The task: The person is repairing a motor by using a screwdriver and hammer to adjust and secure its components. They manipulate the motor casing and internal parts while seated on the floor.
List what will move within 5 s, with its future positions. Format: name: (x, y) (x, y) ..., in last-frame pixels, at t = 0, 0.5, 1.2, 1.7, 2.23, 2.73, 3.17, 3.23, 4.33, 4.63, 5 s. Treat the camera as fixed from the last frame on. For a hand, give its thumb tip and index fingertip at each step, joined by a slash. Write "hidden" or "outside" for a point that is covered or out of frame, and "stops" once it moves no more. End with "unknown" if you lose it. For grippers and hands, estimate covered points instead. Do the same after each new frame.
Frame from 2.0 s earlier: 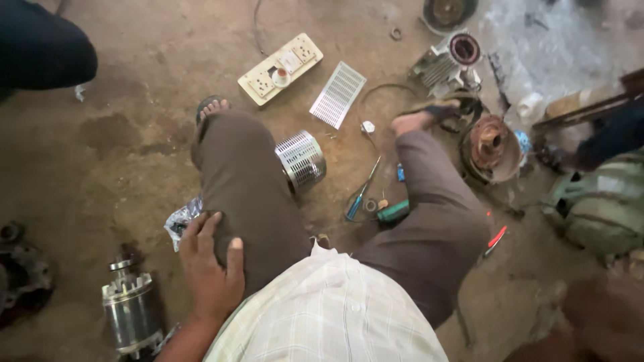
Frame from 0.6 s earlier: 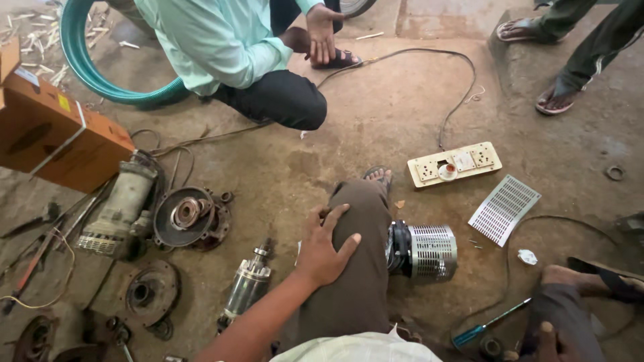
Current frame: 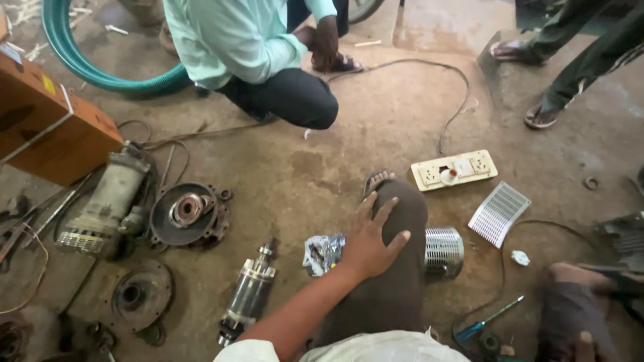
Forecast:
left hand: (407, 238)/(393, 199) (354, 235)/(335, 201) (340, 239)/(323, 206) (358, 230)/(345, 194) (324, 237)/(308, 208) (299, 243)/(283, 217) (289, 240)/(290, 241) (308, 258)/(308, 255) (349, 264)/(350, 276) (345, 263)/(337, 272) (305, 246)/(299, 245)
right hand: (567, 309)/(564, 323) (472, 287)/(467, 295) (454, 300)/(460, 300) (438, 302)/(475, 274) (456, 303)/(502, 277) (494, 331)/(571, 327) (489, 291)/(511, 276) (493, 298)/(511, 283) (525, 347)/(524, 339) (520, 349)/(519, 341) (505, 337)/(516, 320)

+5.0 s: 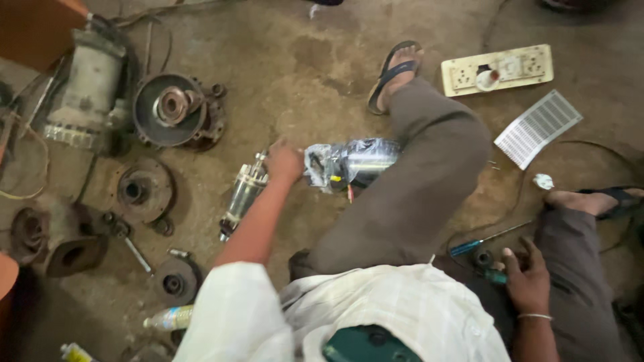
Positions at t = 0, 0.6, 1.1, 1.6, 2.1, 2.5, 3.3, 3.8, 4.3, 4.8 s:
left hand: (304, 151)/(297, 150) (458, 15)/outside outside/(475, 1) outside (512, 10)/outside (525, 18)/(513, 3) (500, 23)/(499, 9) (506, 25)/(502, 14) (503, 33)/(500, 23) (501, 37)/(501, 28)
right hand: (505, 253)/(522, 237) (470, 240)/(513, 217) (441, 192)/(460, 144) (428, 195)/(462, 158) (435, 190)/(470, 162) (434, 192)/(468, 163) (516, 139)/(569, 117) (498, 162)/(543, 148) (485, 172)/(524, 139) (489, 141)/(559, 111)

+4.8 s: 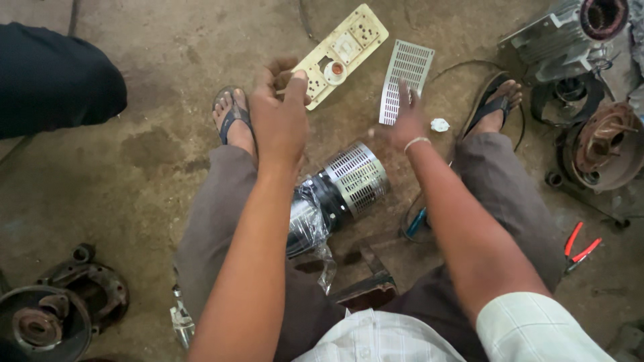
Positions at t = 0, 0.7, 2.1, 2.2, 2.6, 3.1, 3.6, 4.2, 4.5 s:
hammer with reddish head and steel shaft: hidden hidden hidden hidden hidden (219, 272) (406, 206) (396, 193) (404, 193)
left hand: (301, 75)/(296, 61) (307, 73)/(307, 63) outside outside outside (175, 315)/(135, 278) (410, 194)/(425, 160) (346, 166)/(325, 149) (345, 174)/(320, 178)
right hand: (368, 130)/(406, 70) (375, 116)/(420, 55) (306, 100)/(311, 20) (252, 35)/outside (398, 156)/(418, 101) (430, 201)/(462, 153) (398, 225)/(390, 228) (395, 208)/(398, 209) (402, 209)/(407, 213)

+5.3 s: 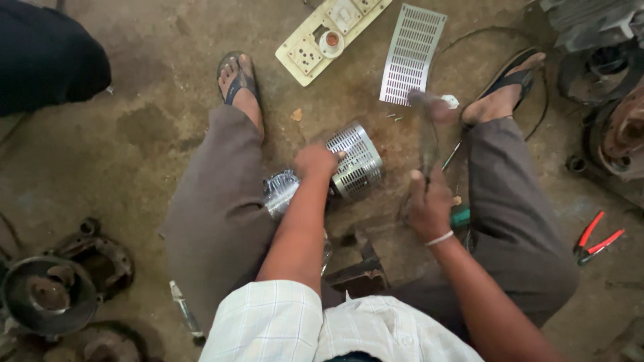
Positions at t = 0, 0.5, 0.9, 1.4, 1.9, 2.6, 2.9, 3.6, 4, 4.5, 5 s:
hammer with reddish head and steel shaft: (427, 151) (453, 162) (479, 150) (457, 156) (380, 186) (419, 166) (444, 144) (557, 276) (561, 262) (408, 195) (404, 159)
left hand: (347, 154)/(321, 155) (347, 152)/(321, 152) (345, 152)/(321, 153) (344, 153)/(322, 150) (345, 151)/(320, 152) (346, 153)/(322, 152) (346, 152)/(321, 154) (514, 193)/(454, 166) (428, 165)/(429, 155) (346, 160)/(332, 133) (346, 164)/(332, 137)
right hand: (411, 174)/(420, 168) (422, 175)/(419, 181) (448, 157)/(437, 169) (442, 150)/(433, 157) (411, 150)/(404, 160) (405, 149)/(400, 159) (429, 153)/(428, 164) (510, 300)/(529, 311) (512, 289)/(532, 300) (403, 204)/(400, 215) (392, 163)/(389, 172)

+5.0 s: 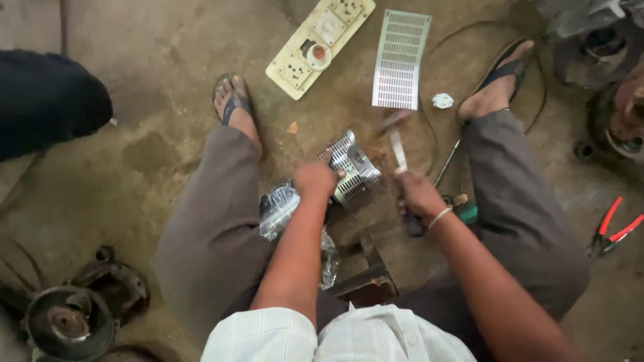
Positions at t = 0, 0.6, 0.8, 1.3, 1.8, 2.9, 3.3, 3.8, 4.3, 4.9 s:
hammer with reddish head and steel shaft: (401, 163) (435, 134) (393, 166) (380, 148) (407, 94) (401, 147) (461, 141) (389, 188) (409, 194) (452, 191)
left hand: (344, 173)/(329, 147) (347, 174)/(331, 151) (348, 175)/(333, 154) (349, 174)/(331, 160) (349, 177)/(333, 154) (347, 175)/(330, 153) (347, 177)/(330, 154) (345, 176)/(329, 153) (336, 167)/(315, 154) (335, 168)/(311, 161)
right hand: (390, 168)/(388, 177) (421, 131)/(412, 143) (384, 170)/(384, 182) (383, 158)/(390, 159) (398, 132)/(406, 124) (381, 154)/(386, 167) (426, 145)/(427, 150) (379, 192)/(390, 189) (408, 207)/(404, 219) (433, 198)/(416, 206)

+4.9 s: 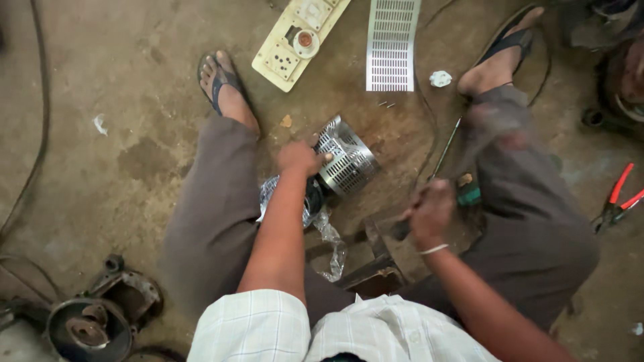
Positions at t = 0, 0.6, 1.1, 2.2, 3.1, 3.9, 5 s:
plastic-wrapped steel pump motor with slotted strainer: (309, 179) (308, 178) (308, 177) (307, 175) (295, 148) stops
hammer with reddish head and steel shaft: (455, 171) (413, 128) (425, 123) (398, 174) (500, 51) (392, 129) (367, 151)
left hand: (333, 157)/(307, 152) (334, 156)/(306, 152) (334, 158)/(308, 153) (338, 194)/(315, 136) (317, 175)/(290, 117) (326, 167)/(293, 108) (330, 159)/(293, 110)
right hand: (435, 180)/(418, 190) (402, 144)/(398, 155) (389, 140)/(386, 155) (392, 184)/(393, 192) (453, 89)/(466, 73) (383, 150)/(393, 145) (372, 160)/(372, 162)

